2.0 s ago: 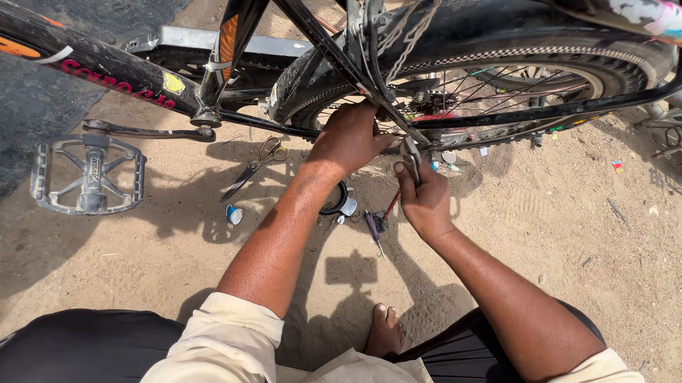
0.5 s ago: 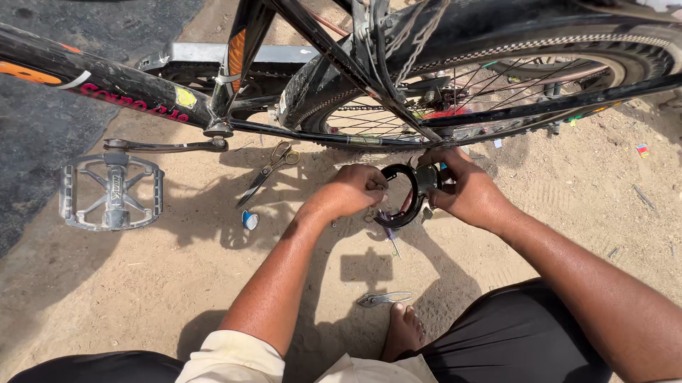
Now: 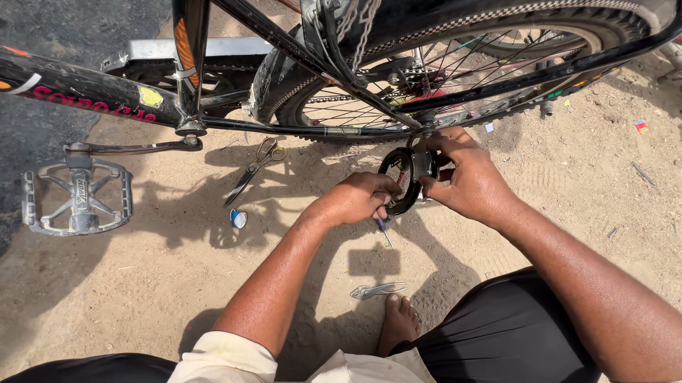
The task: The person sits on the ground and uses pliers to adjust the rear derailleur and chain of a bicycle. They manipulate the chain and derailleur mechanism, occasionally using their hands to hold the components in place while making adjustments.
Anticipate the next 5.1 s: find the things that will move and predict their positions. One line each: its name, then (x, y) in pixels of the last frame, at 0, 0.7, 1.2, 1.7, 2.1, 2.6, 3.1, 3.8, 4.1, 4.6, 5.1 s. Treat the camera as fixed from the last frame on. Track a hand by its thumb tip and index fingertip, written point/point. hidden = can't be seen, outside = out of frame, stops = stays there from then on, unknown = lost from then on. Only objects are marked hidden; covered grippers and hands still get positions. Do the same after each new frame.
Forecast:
black ring lock with keys: (405, 178) (310, 175) (223, 111) (225, 93) (227, 81) (228, 56) (237, 55) (266, 68) (243, 72) (273, 64) (291, 68)
left hand: (391, 199)/(401, 193) (354, 191)/(347, 173) (284, 134)/(268, 111) (286, 124)/(265, 105) (279, 113)/(239, 89) (265, 88)/(224, 60) (276, 110)/(241, 79) (301, 115)/(269, 91) (299, 105)/(287, 101) (323, 104)/(274, 69) (331, 98)/(305, 77)
right hand: (421, 183)/(418, 147) (353, 197)/(336, 167) (294, 129)/(290, 110) (301, 123)/(293, 108) (296, 118)/(295, 106) (289, 119)/(290, 106) (295, 122)/(297, 107) (311, 118)/(317, 96) (322, 111)/(329, 106) (339, 108)/(348, 112) (358, 106)/(359, 80)

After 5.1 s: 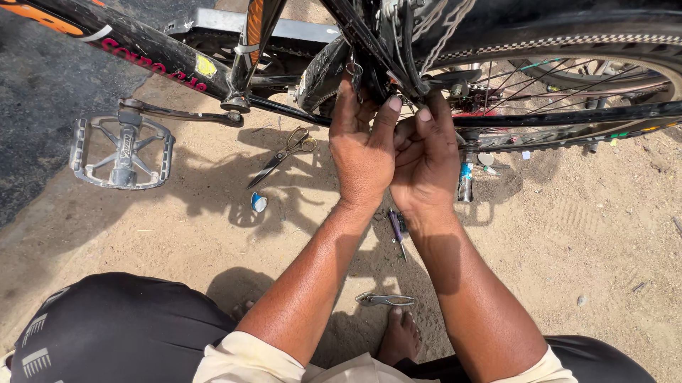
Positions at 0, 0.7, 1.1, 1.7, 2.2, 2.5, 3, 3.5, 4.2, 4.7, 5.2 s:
black ring lock with keys: (369, 66) (366, 61) (362, 54) (367, 49) (368, 53) (368, 46) (370, 55) (364, 51) (368, 46) (368, 47) (378, 60)
left hand: (395, 101)/(373, 76) (390, 97)/(371, 72) (386, 102)/(367, 77) (393, 102)/(361, 65) (394, 101)/(365, 68) (392, 100)/(367, 69) (394, 108)/(376, 82) (390, 103)/(362, 66) (394, 100)/(357, 53) (392, 91)/(358, 48) (399, 98)/(368, 57)
right hand: (422, 113)/(426, 88) (415, 96)/(417, 89) (437, 87)/(466, 68) (619, 11)/(635, 11) (457, 3)/outside outside (537, 79)/(577, 44) (416, 95)/(433, 72) (424, 98)/(429, 80) (411, 92)/(422, 78) (421, 95)/(420, 84)

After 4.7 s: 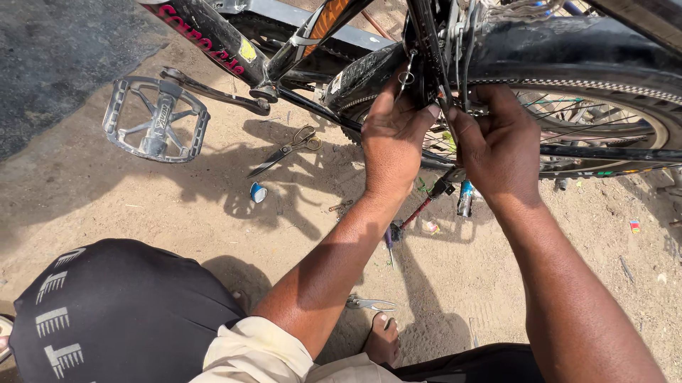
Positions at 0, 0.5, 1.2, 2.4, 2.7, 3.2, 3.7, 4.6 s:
silver metal pliers: (367, 304) (367, 304) (367, 304) (367, 304) (367, 304) (361, 287) (358, 279) (450, 177)
black ring lock with keys: (420, 62) (426, 74) (423, 62) (426, 74) (424, 93) (426, 88) (428, 83) (409, 70)
left hand: (435, 105)/(409, 61) (440, 111)/(416, 71) (436, 111)/(413, 71) (443, 114)/(414, 70) (441, 116)/(422, 87) (433, 103)/(429, 97) (442, 108)/(418, 76) (429, 121)/(401, 75)
right hand: (456, 108)/(466, 97) (463, 113)/(463, 103) (454, 115)/(458, 99) (461, 117)/(475, 112) (396, 213)/(399, 204) (374, 288)/(371, 283) (367, 288)/(359, 274) (440, 188)/(430, 189)

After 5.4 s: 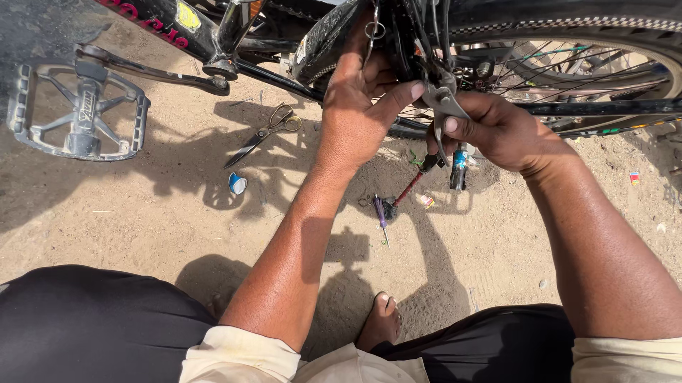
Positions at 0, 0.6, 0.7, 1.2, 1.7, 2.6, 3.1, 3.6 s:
silver metal pliers: (447, 110) (439, 103) (439, 101) (434, 97) (433, 102) (449, 92) (437, 108) (433, 101)
left hand: (419, 87)/(373, 16) (421, 83)/(383, 34) (420, 85)/(379, 29) (422, 81)/(390, 30) (425, 85)/(381, 18) (439, 93)/(389, 29) (434, 96)/(385, 21) (426, 96)/(378, 22)
right hand: (439, 123)/(431, 132) (439, 120)/(436, 124) (441, 119)/(438, 123) (436, 112)/(443, 120) (433, 113)/(440, 109) (489, 121)/(501, 111) (436, 128)/(432, 129) (417, 122)/(432, 143)

